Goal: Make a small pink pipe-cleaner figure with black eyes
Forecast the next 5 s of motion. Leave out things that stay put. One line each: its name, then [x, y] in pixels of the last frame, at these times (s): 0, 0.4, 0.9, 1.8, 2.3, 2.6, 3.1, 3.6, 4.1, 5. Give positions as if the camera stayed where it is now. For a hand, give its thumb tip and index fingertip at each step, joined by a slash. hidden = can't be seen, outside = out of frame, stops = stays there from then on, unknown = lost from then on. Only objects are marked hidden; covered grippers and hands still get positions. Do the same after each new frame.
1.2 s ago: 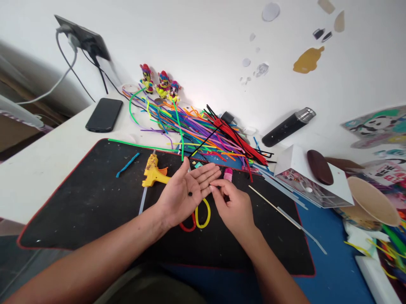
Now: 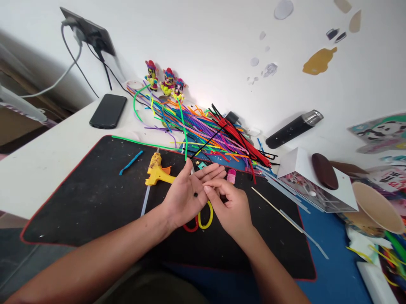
left hand: [191, 158]/[219, 164] [194, 157]/[219, 162] [195, 159]/[222, 168] [199, 161]/[222, 170] [191, 162]/[218, 170] [186, 158]/[214, 163] [188, 159]/[212, 164] stops
right hand: [208, 187]/[203, 189] [212, 190]/[207, 189] [210, 190]/[207, 190] [205, 192]/[202, 196] [203, 190]/[197, 190] [201, 193]/[195, 193] [195, 199]/[191, 198] [199, 198]/[194, 200] [199, 195]/[195, 196] [197, 198]/[192, 195]

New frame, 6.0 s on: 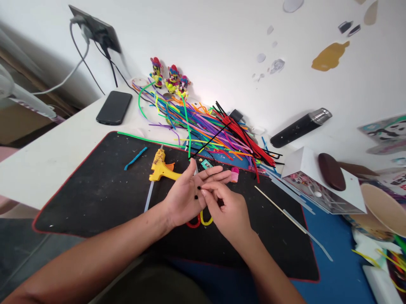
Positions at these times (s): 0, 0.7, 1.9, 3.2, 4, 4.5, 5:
small black pipe-cleaner eye piece: [196, 197] [197, 198] [197, 199] [195, 199] [218, 170] [220, 161] [220, 157]
left hand: [196, 157]/[222, 169] [197, 159]/[223, 172] [197, 161]/[222, 173] [198, 159]/[222, 171] [220, 167]/[214, 180] [226, 161]/[218, 165] [227, 156]/[217, 161]
right hand: [206, 191]/[201, 190] [203, 193]/[200, 194] [204, 194]/[200, 193] [199, 200]/[195, 199] [221, 172]/[217, 172] [223, 164]/[219, 162] [222, 159]/[219, 158]

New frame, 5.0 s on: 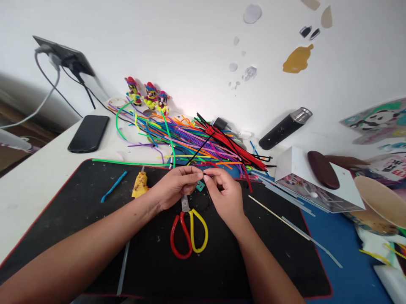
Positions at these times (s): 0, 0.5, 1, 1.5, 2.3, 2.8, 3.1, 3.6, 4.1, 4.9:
small black pipe-cleaner eye piece: [204, 174] [206, 178] [203, 179] [204, 180] [203, 182] stops
left hand: [208, 175]/[201, 178] [212, 179]/[203, 180] [209, 180]/[202, 183] [209, 181]/[202, 186] [208, 182]/[201, 186] [208, 184]/[200, 188] [208, 185]/[198, 189] [208, 185]/[198, 189] [206, 182]/[198, 186] [207, 183]/[200, 187]
right hand: [207, 176]/[204, 174] [208, 180]/[205, 179] [205, 182]/[202, 183] [207, 183]/[204, 182] [206, 185]/[201, 182] [205, 185]/[201, 186] [205, 186]/[201, 188] [205, 186]/[201, 188] [206, 185]/[203, 184] [205, 185]/[206, 189]

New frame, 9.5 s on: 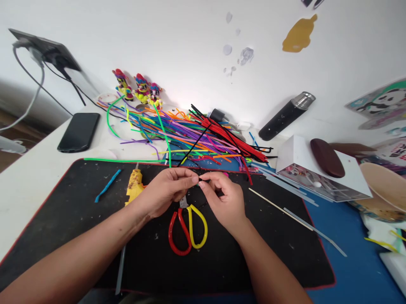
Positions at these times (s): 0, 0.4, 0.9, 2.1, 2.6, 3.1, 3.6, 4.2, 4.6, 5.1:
small black pipe-cleaner eye piece: [200, 179] [199, 180] [203, 179] [181, 189] [183, 191] [184, 192] [183, 191] [193, 185] [200, 180] [200, 181]
left hand: [204, 180]/[197, 182] [204, 180]/[196, 183] [189, 157]/[195, 167] [170, 149]/[199, 159] [174, 151]/[203, 163] [172, 152]/[205, 164] [174, 152]/[203, 164] [184, 157]/[203, 170] [199, 171]/[195, 186] [203, 180]/[192, 187]
right hand: [202, 182]/[199, 181] [202, 182]/[197, 182] [204, 180]/[201, 180] [192, 189]/[187, 184] [191, 190]/[185, 189] [189, 190]/[188, 190] [188, 192]/[186, 191] [195, 188]/[194, 191] [204, 183]/[202, 185] [204, 183]/[201, 183]

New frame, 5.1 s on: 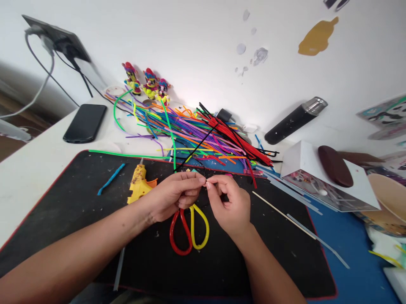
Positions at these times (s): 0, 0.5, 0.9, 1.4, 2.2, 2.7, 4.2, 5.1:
small black pipe-cleaner eye piece: [206, 181] [207, 180] [206, 181] [208, 181] [206, 183] [207, 182] hidden [190, 192]
left hand: [210, 180]/[198, 187] [210, 178]/[203, 183] [210, 180]/[203, 185] [210, 181]/[205, 183] [208, 185]/[203, 186] [210, 183]/[206, 186] [190, 153]/[200, 163] [182, 152]/[207, 162]
right hand: [210, 183]/[206, 183] [211, 180]/[208, 181] [208, 183]/[208, 186] [210, 180]/[210, 185] [207, 182]/[208, 187] [207, 180]/[209, 186] [200, 187]/[203, 193] [195, 192]/[194, 196]

